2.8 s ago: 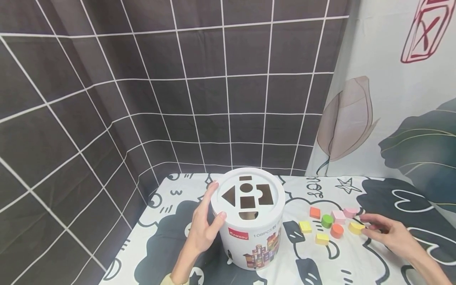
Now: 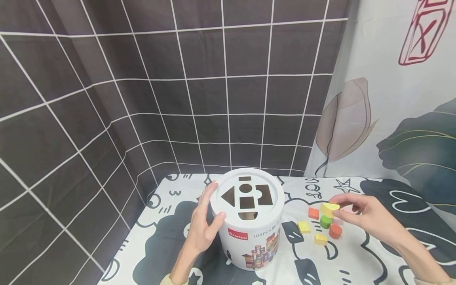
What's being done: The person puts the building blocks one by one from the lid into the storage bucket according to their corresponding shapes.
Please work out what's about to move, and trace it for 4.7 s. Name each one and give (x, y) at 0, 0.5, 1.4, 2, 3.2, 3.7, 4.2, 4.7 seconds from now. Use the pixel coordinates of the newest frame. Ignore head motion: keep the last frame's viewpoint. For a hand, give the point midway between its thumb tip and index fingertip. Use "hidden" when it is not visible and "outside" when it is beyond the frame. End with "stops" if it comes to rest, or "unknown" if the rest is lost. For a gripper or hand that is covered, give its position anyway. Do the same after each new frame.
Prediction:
yellow half-round block: (329, 210) (314, 201) (275, 198) (258, 202) hidden hidden hidden hidden
right hand: (335, 211) (320, 202) (282, 197) (263, 203) (254, 213) (276, 201) (316, 197) (339, 198)

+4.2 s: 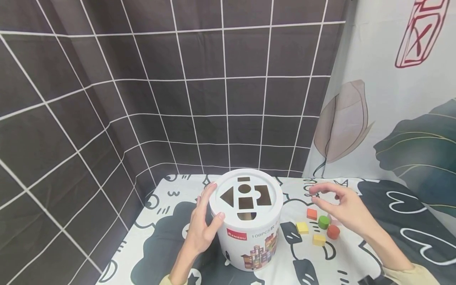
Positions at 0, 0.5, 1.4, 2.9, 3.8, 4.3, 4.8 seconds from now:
right hand: (315, 197) (337, 199) (355, 203) (357, 211) (354, 214) (353, 214) (352, 207)

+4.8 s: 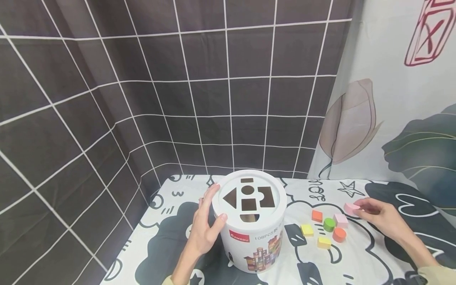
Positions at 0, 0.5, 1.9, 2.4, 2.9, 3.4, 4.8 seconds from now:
pink half-round block: (351, 209) (342, 203) (308, 194) (289, 197) (271, 200) (254, 209) hidden
right hand: (358, 210) (349, 204) (315, 197) (298, 197) (279, 201) (262, 208) (282, 198)

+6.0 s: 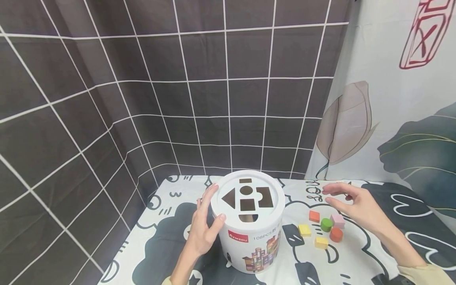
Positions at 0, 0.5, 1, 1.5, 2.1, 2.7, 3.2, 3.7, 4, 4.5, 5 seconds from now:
pink cube block: (338, 222) (338, 222) (338, 222) (338, 222) (338, 222) (338, 222) (338, 222) (338, 221) (338, 219) (337, 215) (330, 209)
right hand: (329, 196) (340, 203) (347, 207) (350, 211) (349, 217) (346, 218) (344, 220) (344, 222) (344, 220) (344, 216) (337, 209)

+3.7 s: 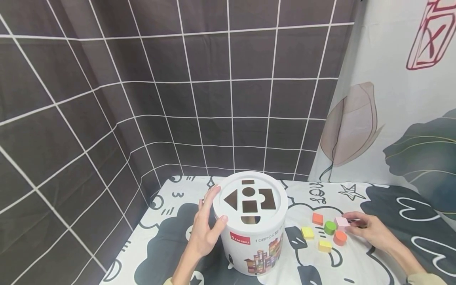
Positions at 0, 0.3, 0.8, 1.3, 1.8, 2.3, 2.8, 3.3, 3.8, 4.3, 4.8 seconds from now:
pink cube block: (342, 224) (342, 222) (341, 218) (334, 211) (328, 204) (320, 198) (311, 190) (289, 188) (269, 191) (255, 196) (250, 200)
right hand: (348, 225) (348, 223) (348, 219) (341, 211) (335, 204) (327, 198) (319, 190) (298, 187) (276, 190) (262, 195) (257, 201)

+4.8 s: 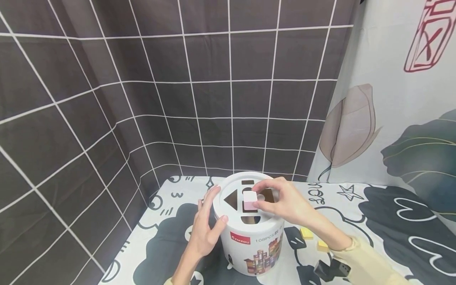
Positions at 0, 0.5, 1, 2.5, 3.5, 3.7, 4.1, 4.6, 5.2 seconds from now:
right hand: (257, 201) (257, 203) (283, 189) (349, 214) (351, 233) (351, 235) (350, 238) (347, 241) (344, 239)

